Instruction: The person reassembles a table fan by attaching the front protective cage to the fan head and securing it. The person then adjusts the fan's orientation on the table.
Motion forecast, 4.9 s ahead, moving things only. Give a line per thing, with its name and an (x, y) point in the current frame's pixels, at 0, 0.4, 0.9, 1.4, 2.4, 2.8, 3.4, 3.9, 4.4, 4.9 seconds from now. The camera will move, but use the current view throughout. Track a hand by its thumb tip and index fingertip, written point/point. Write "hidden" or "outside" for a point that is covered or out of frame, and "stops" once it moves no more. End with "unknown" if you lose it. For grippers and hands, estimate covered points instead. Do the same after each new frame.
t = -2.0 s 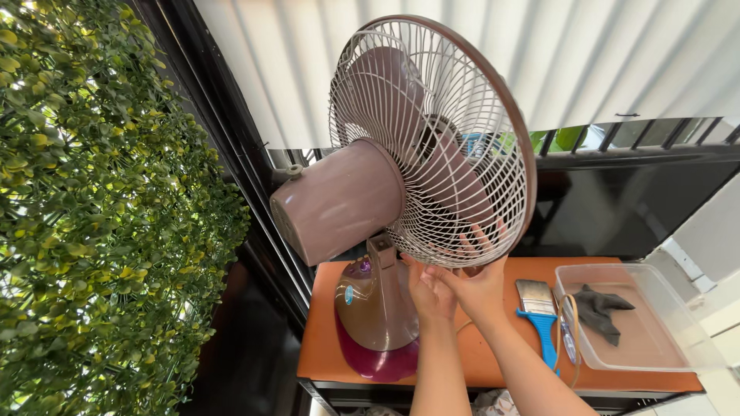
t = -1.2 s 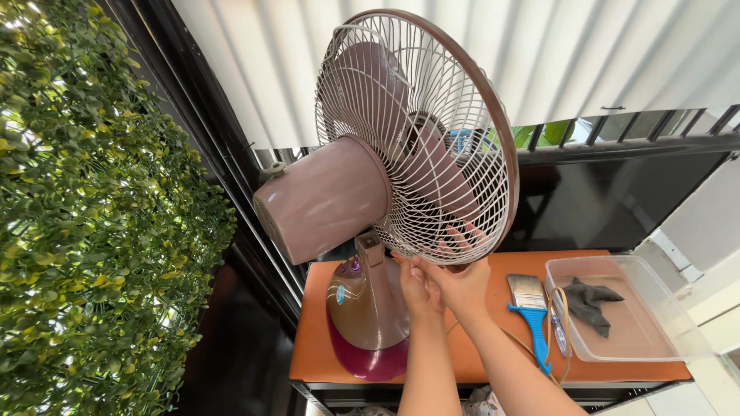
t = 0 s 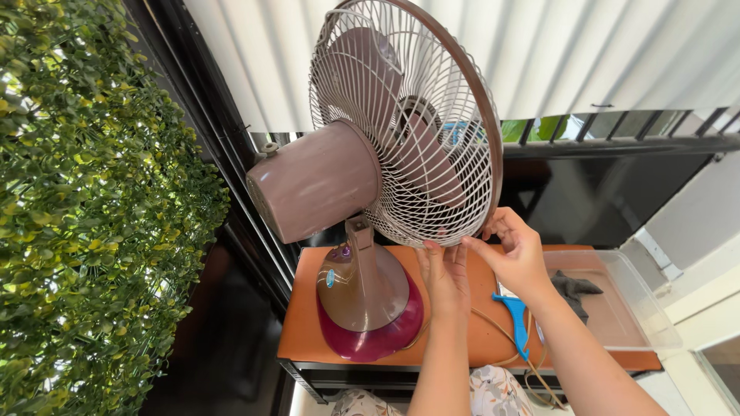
mauve table fan: (361, 185) (362, 184) (360, 182) (360, 181) (358, 182) (358, 186) (364, 188) (363, 183) (348, 193) (358, 195)
front wire fan cage with brown rim: (419, 119) (419, 116) (418, 112) (420, 111) (413, 109) (416, 113) (411, 124) (416, 131) (412, 124) (429, 172)
left hand: (427, 242)/(421, 219) (432, 241)/(425, 218) (461, 228)/(395, 216) (459, 228)/(396, 218) (400, 243)/(397, 234) (422, 239)/(412, 239) (340, 163)/(308, 140) (343, 172)/(314, 150) (431, 187)/(379, 154) (381, 175)/(355, 145)
right hand: (464, 241)/(475, 221) (464, 238)/(478, 221) (467, 234)/(481, 215) (470, 239)/(480, 217) (499, 215)/(497, 206) (497, 194)/(514, 124) (489, 180)/(497, 80) (496, 197)/(503, 119) (489, 136)/(491, 131) (481, 137)/(479, 139)

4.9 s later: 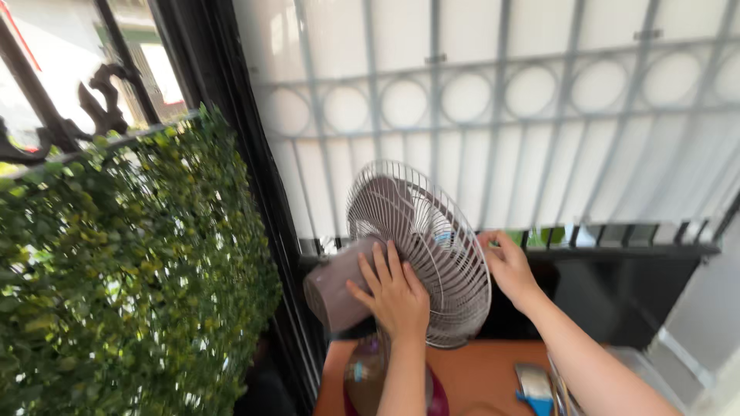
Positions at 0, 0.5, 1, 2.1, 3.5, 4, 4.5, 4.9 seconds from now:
front wire fan cage with brown rim: (442, 266) (467, 322) (490, 323) (538, 248) (455, 214) (433, 237) (432, 229) (432, 240)
left hand: (407, 268)/(388, 246) (415, 271)/(398, 247) (445, 330)/(437, 313) (533, 356)/(525, 337) (480, 332)/(475, 311) (495, 330)/(476, 308) (496, 321)/(479, 314) (496, 318)/(478, 319)
right hand: (479, 240)/(478, 242) (462, 283)/(470, 265) (511, 273)/(521, 272) (634, 264)/(657, 265) (519, 220)/(528, 203) (467, 216)/(475, 201) (476, 212)/(483, 199) (484, 209)/(480, 202)

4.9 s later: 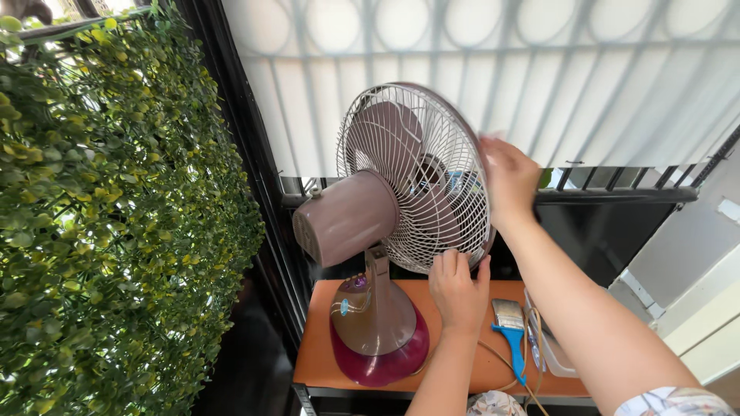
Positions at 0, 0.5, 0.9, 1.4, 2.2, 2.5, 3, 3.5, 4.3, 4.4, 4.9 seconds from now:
mauve table fan: (379, 223) (380, 220) (382, 217) (385, 218) (381, 220) (381, 222) (379, 220) (378, 222) (363, 214) (363, 214) (358, 202)
front wire fan cage with brown rim: (428, 176) (443, 215) (450, 215) (453, 174) (420, 162) (418, 165) (421, 167) (418, 172) (408, 161) (403, 174) (396, 171)
left hand: (487, 257)/(469, 257) (505, 259)/(496, 257) (522, 266)/(518, 257) (499, 252)/(478, 237) (487, 244)/(470, 221) (490, 241)/(470, 220) (492, 232)/(470, 230) (490, 234)/(469, 232) (312, 159)/(314, 163) (295, 148)/(298, 150) (305, 149)/(318, 153)
right hand: (487, 142)/(482, 135) (471, 165)/(476, 169) (499, 183)/(493, 177) (500, 133)/(514, 152) (468, 131)/(484, 150) (464, 127)/(482, 146) (462, 130)/(481, 149) (455, 132)/(470, 146) (457, 136)/(469, 149) (455, 155)/(465, 164) (449, 149)/(459, 156)

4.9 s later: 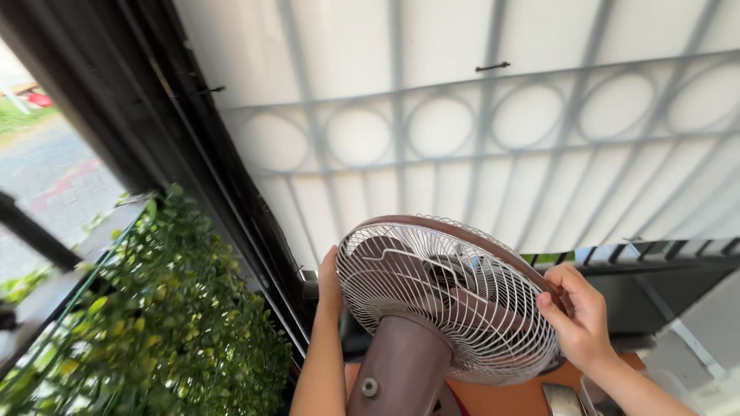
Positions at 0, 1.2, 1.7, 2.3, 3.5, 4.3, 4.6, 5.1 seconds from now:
mauve table fan: (416, 344) (440, 345) (444, 342) (445, 335) (432, 337) (422, 350) (418, 342) (435, 333)
front wire fan cage with brown rim: (453, 289) (423, 266) (424, 263) (421, 269) (412, 267) (407, 274) (394, 283) (405, 273)
left hand: (332, 246)/(346, 245) (309, 301)/(314, 309) (317, 319)/(324, 321) (315, 323)/(323, 340) (311, 329)/(328, 354) (316, 332)/(331, 359) (317, 334)/(329, 361) (310, 322)/(324, 341)
right hand: (537, 292)/(547, 295) (520, 213)/(519, 217) (507, 198)/(513, 207) (502, 213)/(501, 210) (349, 311)/(353, 275) (340, 345)/(337, 291) (352, 287)/(359, 249) (445, 210)/(442, 204)

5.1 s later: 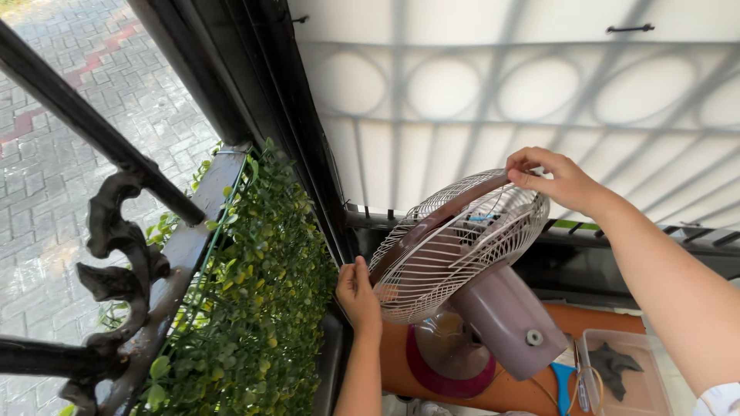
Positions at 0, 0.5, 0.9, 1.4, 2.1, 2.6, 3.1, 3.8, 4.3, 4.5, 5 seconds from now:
mauve table fan: (474, 295) (482, 300) (487, 300) (488, 302) (484, 312) (487, 308) (485, 303) (474, 315) (468, 325) (467, 321) (465, 316)
front wire fan cage with brown rim: (454, 233) (459, 237) (457, 242) (461, 250) (457, 253) (457, 253) (455, 247) (467, 236) (468, 231) (465, 230) (467, 222)
left hand: (358, 260)/(368, 278) (356, 266)/(368, 285) (355, 280)/(372, 295) (370, 285)/(372, 296) (428, 328)/(374, 295) (413, 334)/(381, 305) (409, 328)/(377, 300) (408, 333)/(373, 307) (358, 287)/(369, 282) (364, 282)/(370, 277) (359, 278)/(373, 281)
right hand: (510, 179)/(506, 171) (508, 189)/(508, 181) (500, 233)/(500, 191) (479, 272)/(484, 208) (485, 275)/(476, 208) (485, 273)/(475, 211) (481, 270)/(467, 208) (393, 321)/(388, 282) (395, 305)/(388, 265) (393, 294)/(392, 254) (384, 286)/(389, 244)

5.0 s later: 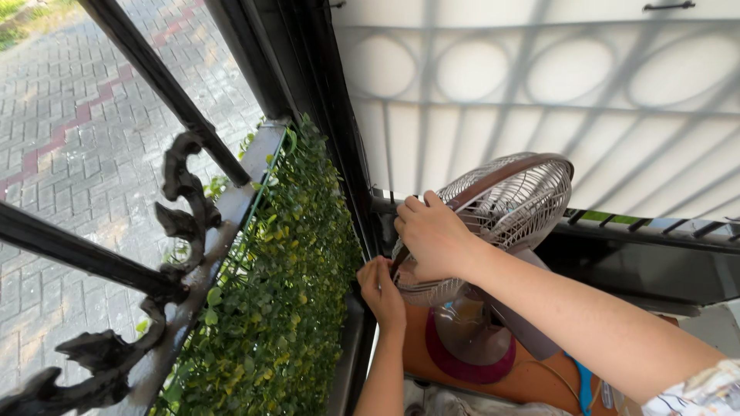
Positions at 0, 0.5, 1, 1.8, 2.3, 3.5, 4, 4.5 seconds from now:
mauve table fan: (486, 303) (492, 300) (500, 289) (506, 294) (506, 286) (512, 289) stops
front wire fan cage with brown rim: (491, 210) (494, 212) (475, 223) (517, 216) (514, 206) (508, 214) (514, 215) (515, 218)
left hand: (381, 262)/(394, 266) (387, 259)/(393, 260) (386, 252)/(388, 256) (400, 205)/(399, 210) (402, 199)/(406, 210) (388, 229)/(390, 240) (396, 222)/(402, 229) (399, 216)/(405, 226)
right hand: (406, 268)/(412, 228) (407, 272)/(415, 225) (587, 162)/(564, 168) (648, 218)/(637, 226) (638, 199)/(619, 207) (629, 192)/(614, 199) (642, 203)/(627, 210) (639, 206)/(630, 213)

